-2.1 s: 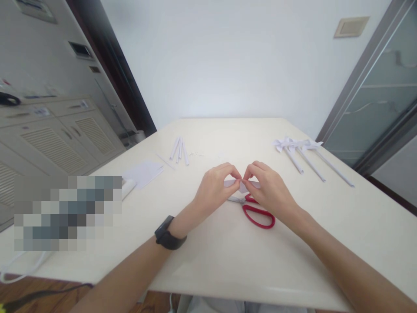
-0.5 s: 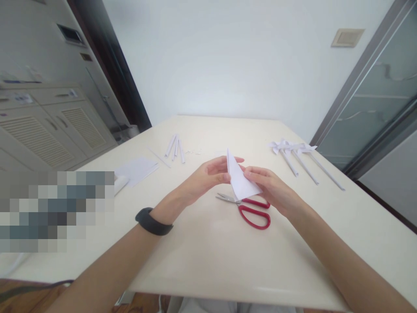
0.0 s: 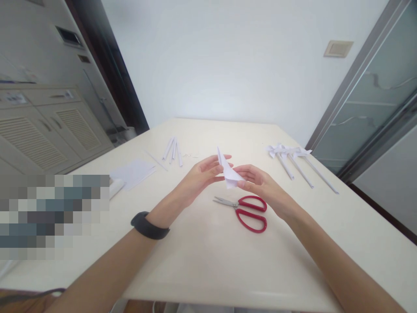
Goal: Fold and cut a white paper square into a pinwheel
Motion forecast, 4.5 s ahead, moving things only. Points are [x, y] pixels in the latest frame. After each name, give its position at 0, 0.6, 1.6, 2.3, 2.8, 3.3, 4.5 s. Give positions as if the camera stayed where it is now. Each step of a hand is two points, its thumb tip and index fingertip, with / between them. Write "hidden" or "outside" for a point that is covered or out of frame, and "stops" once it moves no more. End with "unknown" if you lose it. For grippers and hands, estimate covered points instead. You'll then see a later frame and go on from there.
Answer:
white paper square: [229, 174] [235, 178] [236, 180] [238, 177] [236, 177] [227, 183] [236, 173]
left hand: [225, 166]/[230, 157] [229, 179]/[234, 163] [234, 180]/[234, 172] [235, 176]/[236, 169] [235, 177]/[234, 173] [230, 174]/[235, 174] [232, 173]/[237, 169]
right hand: [238, 182]/[235, 174] [251, 167]/[249, 177] [244, 179]/[238, 175] [246, 173]/[239, 164] [243, 176]/[242, 175] [245, 174]/[228, 181] [249, 174]/[247, 169]

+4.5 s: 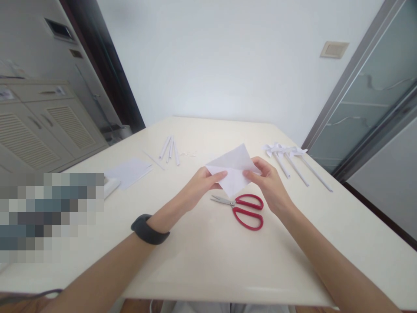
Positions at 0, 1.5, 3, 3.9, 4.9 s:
white paper square: [233, 171] [238, 175] [222, 176] [218, 172] [218, 171]
red-handled scissors: [241, 207] [241, 207] [253, 180] [251, 175] [251, 174]
left hand: [229, 172]/[234, 168] [222, 162]/[237, 162] [227, 170]/[224, 173] [222, 171]/[227, 172] [221, 172]/[224, 175]
right hand: [246, 172]/[244, 168] [250, 166]/[242, 169] [252, 181]/[252, 182] [248, 185]/[248, 169] [252, 182]/[251, 170]

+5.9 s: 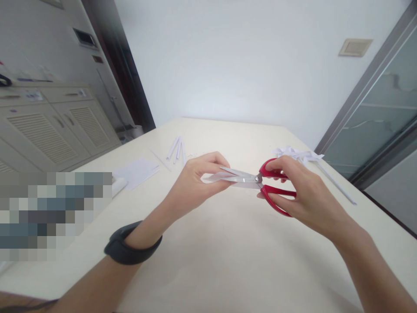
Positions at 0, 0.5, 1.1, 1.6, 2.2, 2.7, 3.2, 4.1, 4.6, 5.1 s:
white paper square: [228, 177] [229, 178] [233, 190] [224, 196] [227, 191] [226, 197] [225, 200] stops
red-handled scissors: [267, 183] [267, 183] [271, 197] [270, 197] [265, 198] [262, 198] [260, 198] [258, 199] stops
left hand: [232, 180]/[236, 183] [235, 179]/[237, 185] [240, 183]/[237, 190] [237, 186]/[232, 196] [237, 183]/[236, 187] [235, 183]/[230, 189] stops
right hand: [268, 191]/[267, 177] [267, 192]/[267, 179] [263, 204]/[269, 200] [256, 204]/[268, 209] [253, 200]/[264, 209] [252, 199]/[261, 209] [250, 200]/[260, 209] [249, 202]/[257, 209] [248, 201]/[256, 213] [245, 198]/[259, 216]

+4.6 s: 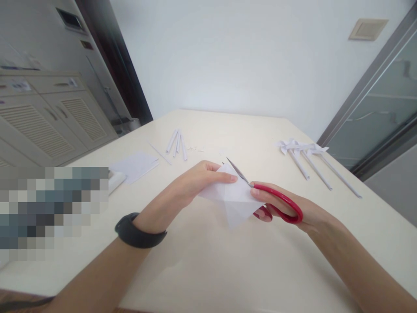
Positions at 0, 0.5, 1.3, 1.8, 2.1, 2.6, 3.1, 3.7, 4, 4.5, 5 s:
white paper square: [229, 195] [228, 195] [227, 194] [224, 224] [225, 224] [246, 169] [246, 170] [257, 163] [253, 169] [242, 173] [244, 182]
red-handled scissors: [263, 193] [262, 192] [261, 184] [255, 198] [261, 202] stops
left hand: [236, 180]/[236, 186] [238, 179]/[235, 186] [239, 186]/[228, 194] [240, 205]/[230, 211] [241, 203]/[226, 202] [248, 172]/[248, 164] [247, 175]/[244, 162] [235, 166]/[232, 162] [264, 185]/[259, 167] [259, 178]/[257, 170] [255, 179]/[256, 170]
right hand: [254, 196]/[263, 208] [251, 193]/[266, 212] [256, 190]/[265, 196] [252, 187]/[251, 194] [242, 205]/[251, 209] [263, 168]/[267, 176] [261, 174]/[251, 168] [264, 170]/[256, 166] [257, 179]/[245, 174] [258, 182]/[251, 164] [261, 178]/[248, 162]

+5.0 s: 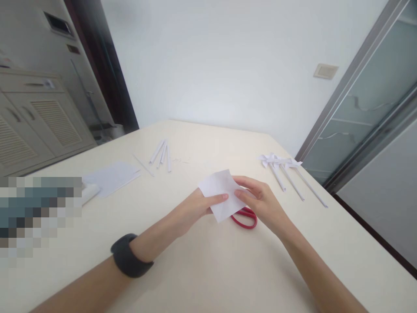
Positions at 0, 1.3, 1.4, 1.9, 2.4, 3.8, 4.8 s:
white paper square: [223, 195] [232, 198] [231, 200] [227, 202] [224, 198] [222, 191] [220, 197]
left hand: [232, 192]/[235, 183] [234, 202]/[241, 198] [233, 199]/[237, 197] [229, 192]/[228, 192] [228, 191]/[227, 180] [216, 189]/[218, 194] [215, 190]/[218, 194]
right hand: [238, 191]/[226, 176] [238, 193]/[239, 192] [237, 193]/[237, 195] [234, 193]/[234, 196] [236, 192]/[234, 195] [259, 185]/[253, 187] [256, 182]/[254, 183]

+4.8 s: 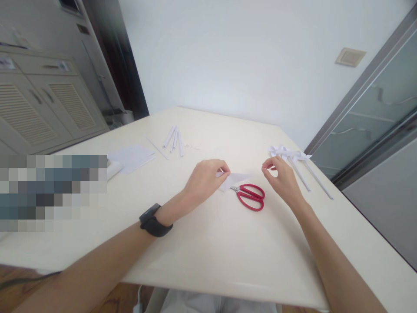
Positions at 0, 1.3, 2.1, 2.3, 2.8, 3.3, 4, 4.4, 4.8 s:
white paper square: [231, 180] [242, 177] [249, 169] [246, 175] [242, 180] [231, 176] [237, 177] [240, 177] [239, 182]
left hand: [227, 174]/[229, 178] [231, 173]/[234, 175] [225, 168]/[226, 154] [237, 177]/[240, 154] [241, 180]/[248, 167] [235, 171]/[235, 165] [238, 176]/[237, 166] [234, 176]/[243, 167] [237, 168]/[242, 163]
right hand: [265, 169]/[263, 170] [255, 175]/[252, 176] [263, 167]/[262, 169] [255, 172]/[253, 176] [250, 174]/[244, 181] [244, 177]/[239, 182] [246, 174]/[243, 169] [251, 171]/[249, 170] [249, 171]/[248, 169]

